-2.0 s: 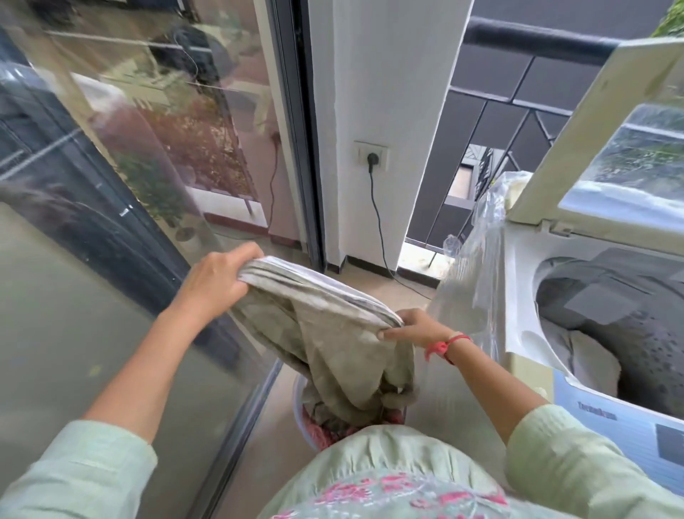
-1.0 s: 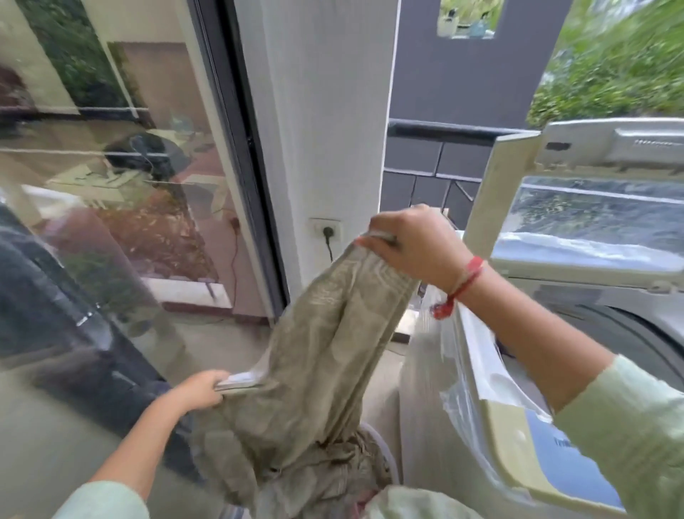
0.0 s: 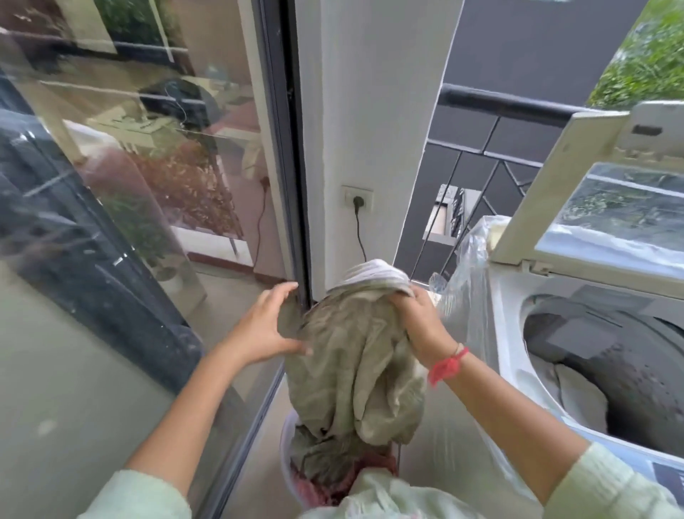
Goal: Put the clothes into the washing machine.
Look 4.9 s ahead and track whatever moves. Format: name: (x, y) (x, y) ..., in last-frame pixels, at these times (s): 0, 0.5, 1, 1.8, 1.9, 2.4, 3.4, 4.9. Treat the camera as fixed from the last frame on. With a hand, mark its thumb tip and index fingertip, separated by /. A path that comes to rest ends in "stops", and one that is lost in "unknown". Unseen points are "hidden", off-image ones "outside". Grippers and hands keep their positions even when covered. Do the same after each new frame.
olive patterned sheet with white backing: (355, 369) (361, 403) (347, 457) (348, 463) (350, 468) (346, 472) (331, 438) (398, 383)
left hand: (323, 358)/(303, 289) (351, 412)/(344, 415) (356, 503)/(349, 507) (335, 475)/(322, 446) (339, 478)/(334, 460) (312, 398)/(304, 389) (290, 438)/(272, 430) (269, 433)/(264, 428)
right hand: (373, 302)/(366, 300) (371, 341)/(379, 355) (327, 418)/(340, 413) (330, 404)/(332, 414) (318, 390)/(333, 400) (324, 427)/(333, 426) (321, 396)/(344, 397) (405, 338)/(406, 316)

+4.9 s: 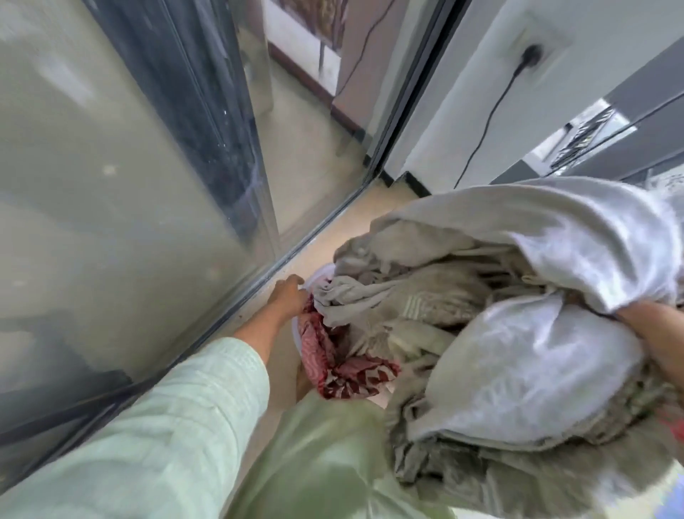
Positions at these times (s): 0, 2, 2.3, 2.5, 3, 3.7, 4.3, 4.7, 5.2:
olive patterned sheet with white backing: (513, 342) hidden outside outside outside outside outside (620, 362) outside

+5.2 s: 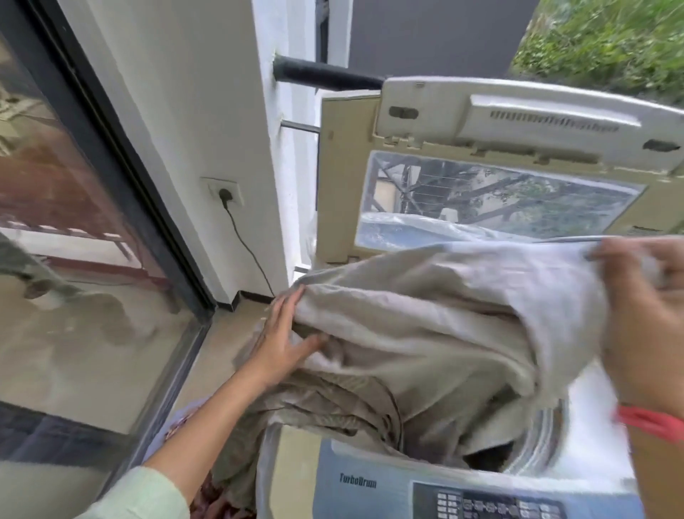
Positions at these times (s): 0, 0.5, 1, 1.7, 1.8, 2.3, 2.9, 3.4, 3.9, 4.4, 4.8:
olive patterned sheet with white backing: (417, 342) (363, 375) (308, 385) (365, 343) (371, 353) (349, 367) (447, 358) (357, 366) (332, 370) (382, 346) (339, 375)
left hand: (329, 336)/(305, 282) (330, 368)/(335, 323) (264, 405)/(236, 359) (411, 401)/(417, 352) (415, 423)/(420, 381) (287, 367)/(278, 322) (295, 287)/(279, 302) (324, 309)/(303, 312) (292, 398)/(295, 325) (392, 403)/(381, 377) (266, 358)/(255, 295)
right hand: (555, 242)/(550, 256) (400, 335)/(398, 319) (285, 347)/(279, 343) (508, 376)/(487, 345) (479, 428)/(461, 400) (280, 428)/(279, 420) (551, 282)/(542, 298) (375, 303)/(383, 263) (382, 347)/(371, 335) (480, 408)/(462, 355) (333, 332)/(340, 287)

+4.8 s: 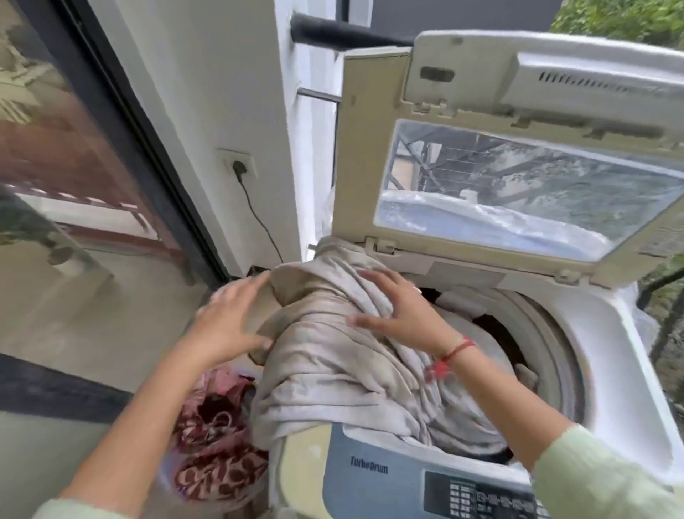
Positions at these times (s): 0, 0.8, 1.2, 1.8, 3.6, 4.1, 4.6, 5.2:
olive patterned sheet with white backing: (353, 358) (312, 372) (488, 333) (426, 383) (418, 382) (423, 376) (414, 377) (428, 370)
left hand: (278, 337)/(268, 272) (230, 356)/(240, 332) (441, 323)/(452, 290) (274, 314)/(255, 303) (396, 338)/(390, 310) (391, 384)/(402, 331) (391, 413)/(392, 355) (428, 320)/(427, 279)
right hand: (348, 315)/(357, 268) (303, 317)/(279, 296) (593, 311)/(583, 286) (331, 329)/(337, 269) (420, 360)/(426, 365) (449, 427)/(432, 364) (448, 400)/(428, 364) (475, 333)/(474, 299)

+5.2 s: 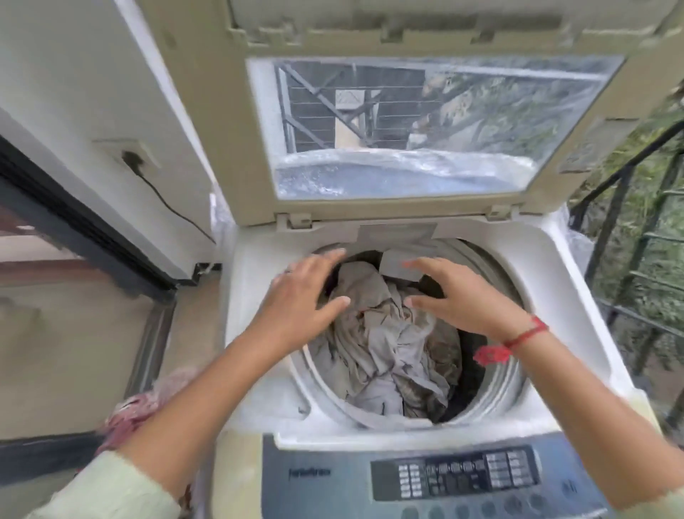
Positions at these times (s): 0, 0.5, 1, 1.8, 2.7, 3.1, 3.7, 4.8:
red patterned eyelet curtain: (134, 419) (134, 419) (134, 419) (163, 443) outside outside outside outside
left hand: (351, 296)/(344, 250) outside outside (150, 462)/(113, 436) outside outside outside outside
right hand: (405, 298)/(401, 259) outside (77, 511)/(89, 477) (186, 444)/(191, 431) outside outside outside outside

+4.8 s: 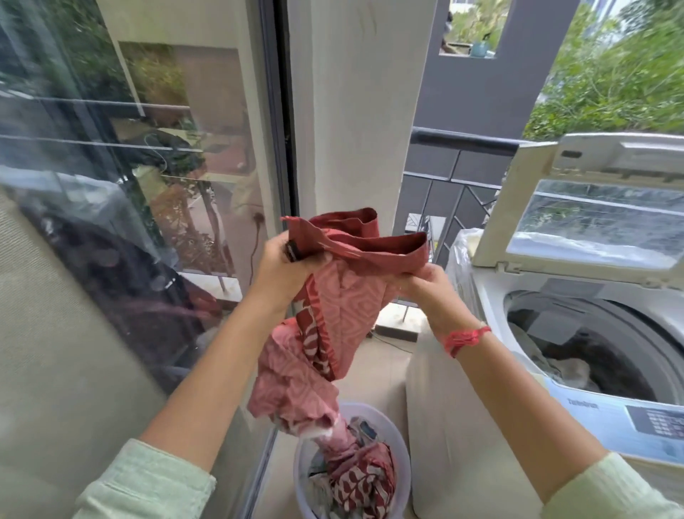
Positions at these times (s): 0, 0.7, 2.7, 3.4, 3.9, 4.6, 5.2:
red patterned eyelet curtain: (326, 337) (539, 287) (649, 303) (559, 348) (502, 340) (586, 375) (462, 385)
left hand: (326, 260)/(330, 240) (546, 313)/(495, 266) (651, 249)/(647, 254) (514, 319)/(492, 294) (463, 369)/(436, 332) (567, 350)/(549, 322) (451, 430)/(422, 401)
right hand: (384, 282)/(380, 273) (616, 204)/(597, 205) outside (597, 303)/(614, 293) (527, 307)/(534, 306) (623, 360)/(608, 361) (482, 351)/(470, 353)

